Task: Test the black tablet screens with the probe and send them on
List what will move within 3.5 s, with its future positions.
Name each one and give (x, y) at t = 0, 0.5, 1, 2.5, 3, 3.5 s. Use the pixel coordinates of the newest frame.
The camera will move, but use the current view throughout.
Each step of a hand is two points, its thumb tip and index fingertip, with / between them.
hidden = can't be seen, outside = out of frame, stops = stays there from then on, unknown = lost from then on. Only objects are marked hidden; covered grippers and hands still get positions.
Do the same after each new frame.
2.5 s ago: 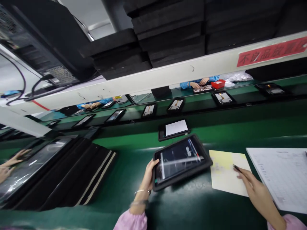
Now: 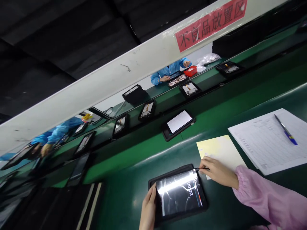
small black probe: (197, 169) (200, 174) stops
left hand: (155, 186)/(158, 183) (153, 196)/(154, 190) (154, 194)/(154, 190) (191, 206)/(195, 195) (191, 207)/(195, 194) (192, 195)/(191, 180)
right hand: (200, 169)/(202, 172) (203, 175)/(206, 176) (201, 172)/(204, 176) stops

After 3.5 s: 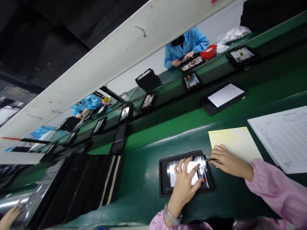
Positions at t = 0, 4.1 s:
left hand: (199, 178)/(199, 165) (138, 203)/(140, 195)

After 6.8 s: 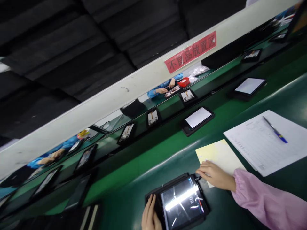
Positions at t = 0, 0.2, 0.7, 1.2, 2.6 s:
left hand: (153, 212)/(156, 197) (182, 207)/(184, 193) (187, 210)/(193, 210) (193, 214)/(197, 213) (194, 207)/(194, 200)
right hand: (198, 171)/(199, 178) (197, 174)/(200, 181) (197, 181)/(198, 181) stops

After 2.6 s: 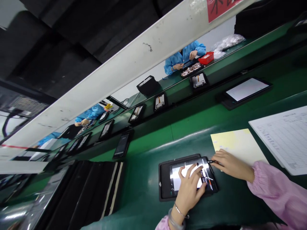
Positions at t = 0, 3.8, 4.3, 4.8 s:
black tablet in foam tray: hidden hidden (144, 129) (151, 140)
small black probe: (211, 162) hidden hidden (209, 155)

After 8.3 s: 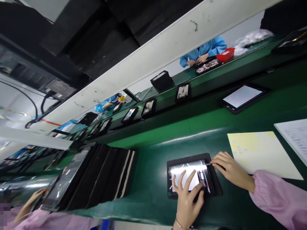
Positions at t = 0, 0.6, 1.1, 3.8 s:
black tablet in foam tray: (192, 176) (192, 176) (192, 176) (188, 142)
small black probe: (209, 164) (209, 165) (211, 165) (229, 162)
left hand: (199, 189)/(205, 184) (200, 192)/(203, 183) (209, 203)/(202, 170) (186, 151)/(174, 139)
right hand: (215, 164)/(211, 166) (215, 164)/(211, 166) (214, 164)/(213, 167) (234, 164)/(231, 165)

